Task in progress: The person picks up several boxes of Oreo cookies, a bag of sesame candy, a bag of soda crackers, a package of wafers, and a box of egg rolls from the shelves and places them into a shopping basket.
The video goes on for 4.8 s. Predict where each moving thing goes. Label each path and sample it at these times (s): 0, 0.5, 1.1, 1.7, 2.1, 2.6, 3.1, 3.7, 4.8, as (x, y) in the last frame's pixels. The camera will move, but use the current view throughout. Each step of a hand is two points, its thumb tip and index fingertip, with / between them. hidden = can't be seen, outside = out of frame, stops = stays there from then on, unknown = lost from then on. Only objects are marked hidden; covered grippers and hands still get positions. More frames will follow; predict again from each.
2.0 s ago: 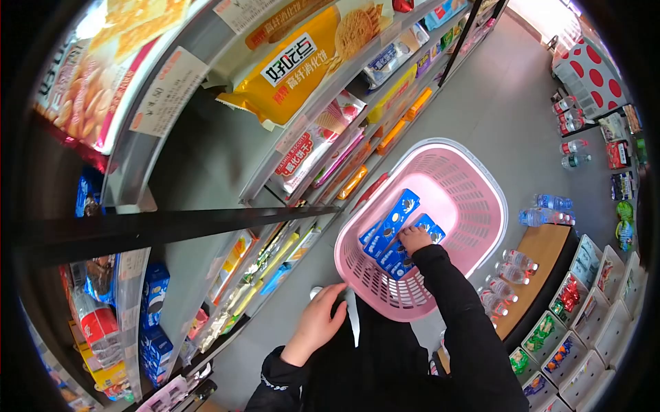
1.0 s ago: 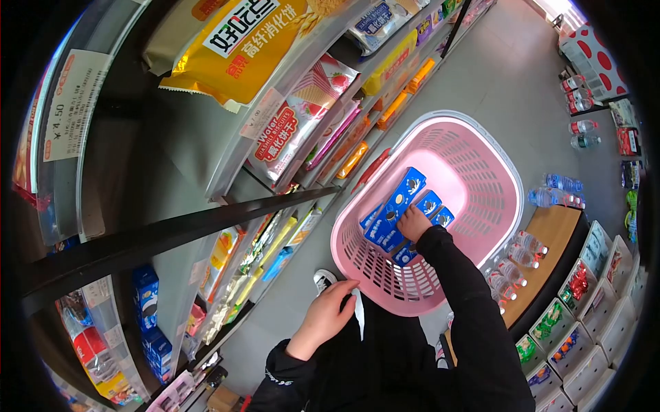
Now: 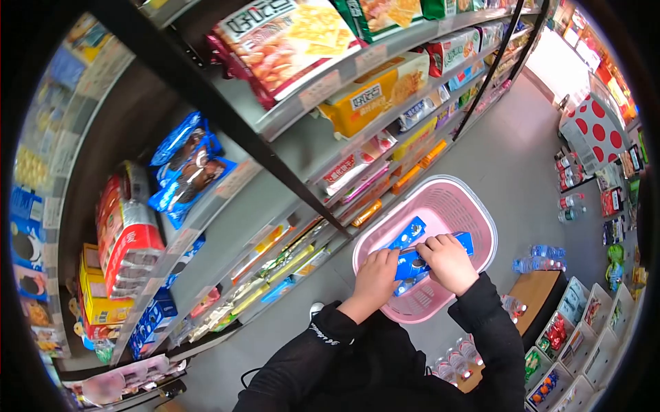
long blue Oreo box: (430, 255) (308, 301) (194, 303) (194, 272) (192, 269) stops
long green and blue Oreo box: (408, 284) (408, 284) (408, 284) (408, 284) (408, 284) (408, 284) (408, 284) (408, 284) (418, 272)
left hand: (400, 278)/(396, 250) (273, 327)/(263, 304) (180, 330)/(162, 313) (175, 302)/(161, 289) (175, 299)/(160, 282) (175, 299)/(160, 279) (172, 295)/(161, 283) (269, 297)/(267, 276) (355, 293)/(359, 280)
right hand: (434, 262)/(425, 250) (360, 319)/(353, 271) (215, 311)/(192, 285) (207, 269)/(199, 242) (203, 265)/(196, 243) (205, 260)/(192, 241) (203, 265)/(196, 245) (400, 272)/(397, 263) (399, 275)/(400, 272)

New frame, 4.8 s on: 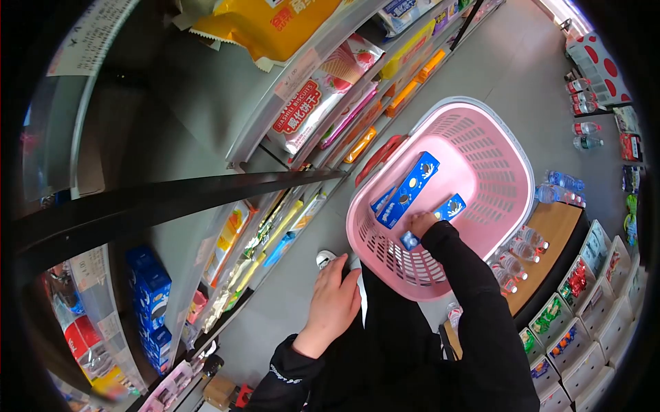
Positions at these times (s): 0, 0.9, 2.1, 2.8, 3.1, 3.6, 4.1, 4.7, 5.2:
long green and blue Oreo box: (433, 221) (308, 336) (229, 365) (229, 331) (205, 343) (162, 324) (164, 312) (167, 305) (167, 300)
left hand: (355, 289)/(358, 271) (262, 361)/(250, 327) (216, 391)/(217, 367) (237, 379)/(229, 348) (196, 378)/(167, 349) (162, 360)/(141, 347) (163, 346)/(141, 337) (167, 343)/(141, 332) (168, 340)/(143, 325)
right hand: (411, 226)/(411, 221) (329, 376)/(308, 344) (196, 376)/(185, 342) (247, 394)/(239, 358) (231, 395)/(202, 366) (170, 349)/(143, 331) (162, 322)/(140, 316) (172, 327)/(145, 308) (168, 322)/(151, 296)

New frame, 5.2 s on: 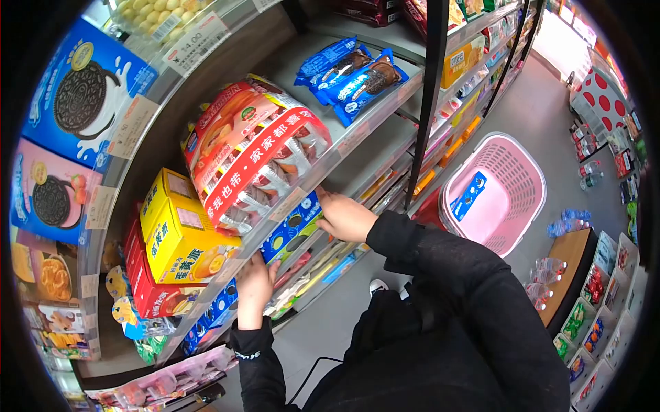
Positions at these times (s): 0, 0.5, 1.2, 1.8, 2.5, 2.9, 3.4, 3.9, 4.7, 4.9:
long blue Oreo box: (469, 196) (469, 196) (469, 196) (469, 196) (469, 196) (469, 196) (470, 193) (472, 198) (465, 198) (430, 197)
left hand: (277, 266)/(250, 245) (278, 267)/(251, 248) (369, 297)/(370, 283) (463, 286)/(461, 273) (478, 234)/(477, 224) (461, 230)/(460, 222) (466, 243)/(460, 236) (469, 239)/(464, 232) (432, 208)/(423, 197) (399, 216)/(381, 201)
right hand: (321, 220)/(319, 188) (325, 228)/(316, 190) (437, 277)/(433, 267) (528, 262)/(524, 257) (523, 239)/(519, 232) (506, 227)/(501, 215) (479, 188)/(476, 183) (487, 196)/(480, 190) (511, 190)/(495, 171) (484, 183)/(476, 176)

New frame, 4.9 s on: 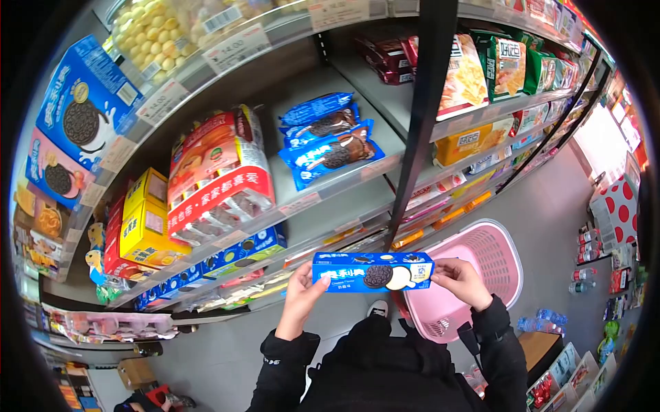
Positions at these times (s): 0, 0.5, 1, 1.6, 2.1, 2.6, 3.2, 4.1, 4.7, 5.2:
long blue Oreo box: (372, 273) (338, 227) (334, 197) (332, 192) (334, 195) (334, 195) (334, 195) (334, 195) hidden hidden
long blue Oreo box: (440, 269) (440, 269) (440, 269) (440, 269) (440, 269) (440, 269) (437, 270) (457, 281) (339, 221) (327, 214)
left hand: (332, 281)/(325, 259) (297, 263)/(276, 231) (294, 223)/(283, 199) (298, 221)/(285, 189) (393, 287)/(400, 273) (439, 308)/(442, 296) (443, 309)/(442, 300) (420, 293)/(415, 256) (291, 252)/(287, 220) (294, 241)/(288, 215)
right hand: (435, 278)/(432, 267) (398, 241)/(404, 209) (368, 209)/(383, 180) (366, 202)/(378, 175) (451, 295)/(450, 287) (453, 282)/(452, 271) (442, 269)/(443, 265) (482, 294)/(470, 273) (370, 223)/(358, 202) (353, 205)/(345, 195)

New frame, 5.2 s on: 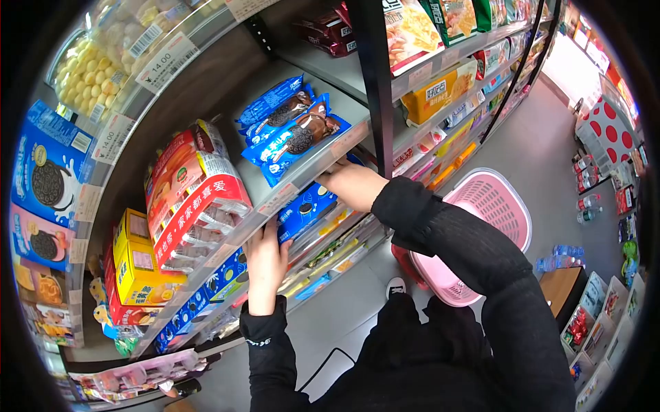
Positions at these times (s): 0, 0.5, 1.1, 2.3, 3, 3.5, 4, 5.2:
left hand: (286, 242)/(272, 217) (303, 238)/(274, 195) (308, 234)/(281, 193) (457, 356)/(452, 339) outside/(398, 410) outside outside/(262, 411) (207, 332)/(208, 329)
right hand: (335, 188)/(324, 180) (340, 176)/(349, 145) (339, 177)/(348, 152) (508, 331)/(501, 321) (476, 390)/(468, 383) outside (290, 407)/(284, 399) (231, 321)/(235, 316)

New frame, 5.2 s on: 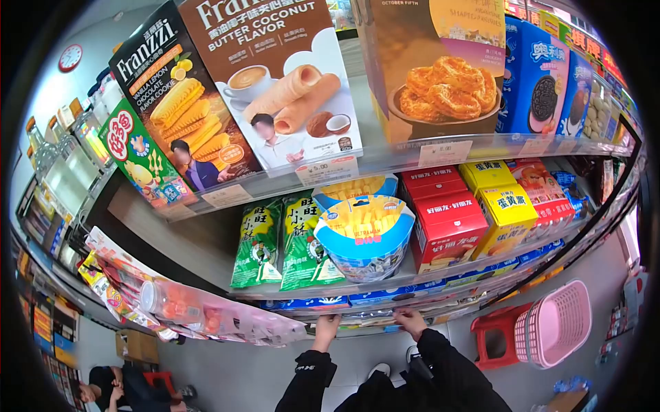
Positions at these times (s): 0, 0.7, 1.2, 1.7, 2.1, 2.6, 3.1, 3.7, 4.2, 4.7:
clear bag of sesame candy: (366, 318) (358, 335) (392, 368) (525, 383) (557, 365) (569, 325) (567, 317) (558, 317) (541, 325) (550, 316)
left hand: (339, 315)/(336, 313) (332, 359)/(339, 347) (366, 410)/(367, 389) outside/(493, 393) (533, 381)/(537, 368) (561, 316)/(559, 320) (559, 306)/(557, 309) (555, 323)/(553, 324) (531, 332)/(528, 336) (545, 325)/(545, 325)
right hand: (393, 316)/(395, 313) (387, 349)/(388, 334) (419, 400)/(419, 381) outside/(529, 402) (554, 395)/(556, 387) (567, 353)/(565, 351) (564, 339)/(565, 341) (554, 338)/(554, 339) (537, 343)/(536, 344) (549, 334)/(547, 334)

